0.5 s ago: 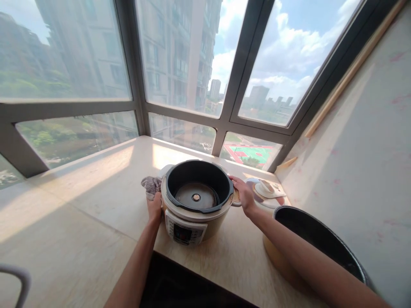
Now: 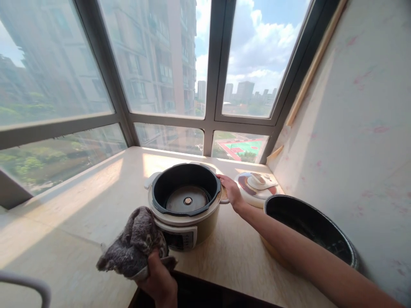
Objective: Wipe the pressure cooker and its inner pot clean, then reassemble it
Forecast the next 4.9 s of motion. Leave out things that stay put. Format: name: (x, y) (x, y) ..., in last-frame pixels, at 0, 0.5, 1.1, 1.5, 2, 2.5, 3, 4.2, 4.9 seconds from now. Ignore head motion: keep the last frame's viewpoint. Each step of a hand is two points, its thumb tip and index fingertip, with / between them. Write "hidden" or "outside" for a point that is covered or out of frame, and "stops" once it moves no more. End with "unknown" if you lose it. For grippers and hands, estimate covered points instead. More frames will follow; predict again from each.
grey-brown cleaning cloth: (136, 246) (189, 238) (226, 247) (248, 240) (252, 234) (247, 189) (248, 197) (246, 187) (255, 199)
left hand: (154, 246)/(142, 244) (198, 253)/(188, 246) (218, 254)/(211, 235) (246, 257)/(233, 234) (258, 281)/(233, 229) (183, 202)/(182, 192) (185, 198)/(186, 196) stops
right hand: (221, 180)/(215, 176) (221, 179)/(214, 175) (239, 204)/(233, 201) (261, 260)/(255, 237) (255, 218)/(256, 201) (243, 175)/(234, 159) (233, 185)/(229, 186) (239, 174)/(228, 167) (237, 183)/(223, 181)

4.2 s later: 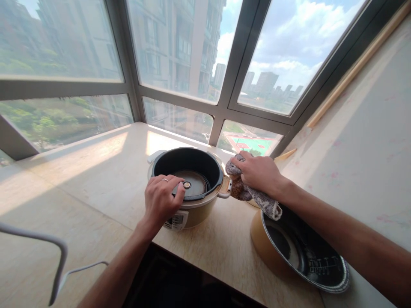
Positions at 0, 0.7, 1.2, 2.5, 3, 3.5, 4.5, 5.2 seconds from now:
grey-brown cleaning cloth: (247, 184) (254, 199) (256, 195) (196, 241) (217, 225) (208, 226) (214, 230) (206, 225)
left hand: (181, 183)/(184, 183) (181, 183)/(184, 184) (181, 183)/(185, 184) (178, 181)/(170, 199) (175, 179)/(171, 196) (175, 175)/(168, 191) (175, 182)/(150, 168) (171, 178)/(157, 162)
right hand: (243, 169)/(232, 160) (239, 178)/(224, 173) (237, 179)/(231, 182) (202, 242)/(185, 218) (225, 206)/(226, 192) (219, 206)/(235, 196) (224, 215)/(236, 206) (220, 210)/(234, 195)

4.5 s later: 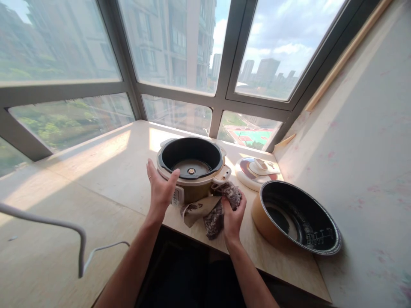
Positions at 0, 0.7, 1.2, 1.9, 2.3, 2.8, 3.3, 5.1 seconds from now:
grey-brown cleaning cloth: (216, 210) (209, 205) (218, 199) (213, 206) (199, 216) (205, 213) (223, 205) (176, 201)
left hand: (178, 168)/(154, 158) (174, 166)/(161, 152) unknown
right hand: (224, 196)/(236, 189) (221, 192)/(233, 178) (225, 184)/(237, 170) (224, 183)/(234, 175) (198, 213)/(216, 199) (208, 203)/(225, 192) (233, 179)/(243, 173) (167, 204)/(158, 183)

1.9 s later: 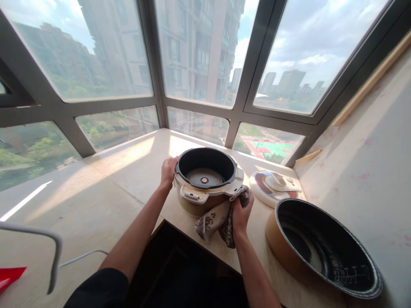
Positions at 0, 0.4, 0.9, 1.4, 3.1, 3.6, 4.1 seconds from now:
grey-brown cleaning cloth: (223, 216) (209, 223) (215, 221) (234, 217) (190, 204) (239, 194) (240, 185)
left hand: (179, 158)/(178, 157) (200, 182)/(175, 176) (199, 182)/(177, 173) (189, 191)/(177, 172) (174, 175)/(177, 166) (174, 176)/(166, 172) (185, 173)/(175, 171)
right hand: (236, 193)/(247, 187) (209, 220)/(227, 209) (219, 212)/(237, 203) (246, 191)/(257, 186) (181, 205)/(176, 185) (235, 179)/(231, 162) (239, 164)/(243, 152)

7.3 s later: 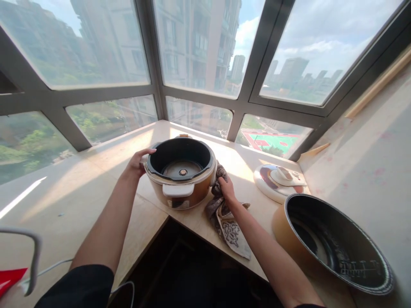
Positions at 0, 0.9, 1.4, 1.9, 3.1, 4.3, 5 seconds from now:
grey-brown cleaning cloth: (223, 214) (213, 163) (211, 185) (206, 159) (245, 178) (197, 168) (202, 166)
white and gold pressure cooker body: (181, 172) (179, 171) (172, 162) (172, 161) (200, 179) stops
right hand: (219, 177)/(219, 176) (200, 135)/(201, 133) (201, 162)/(200, 163) (198, 129)/(198, 133) (240, 164)/(252, 162) (188, 160)/(190, 149) (193, 158)/(192, 157)

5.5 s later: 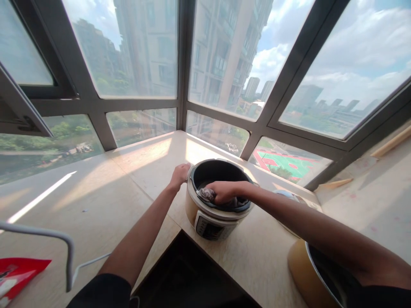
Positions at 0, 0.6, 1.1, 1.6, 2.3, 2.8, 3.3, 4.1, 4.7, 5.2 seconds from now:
grey-brown cleaning cloth: (213, 197) (236, 174) (207, 183) (221, 201) (227, 163) (204, 179) (237, 200) (248, 153) (292, 233) (273, 260)
left hand: (191, 165)/(187, 172) (193, 165)/(189, 173) (194, 166)/(193, 169) stops
right hand: (217, 202)/(207, 202) (228, 176)/(225, 178) (206, 182)/(203, 174) (219, 209)/(212, 207) (213, 173)/(210, 174) (202, 180)/(198, 171) (229, 203)/(227, 201) (246, 156)/(241, 154) (291, 229)/(299, 212) (276, 272)/(276, 249)

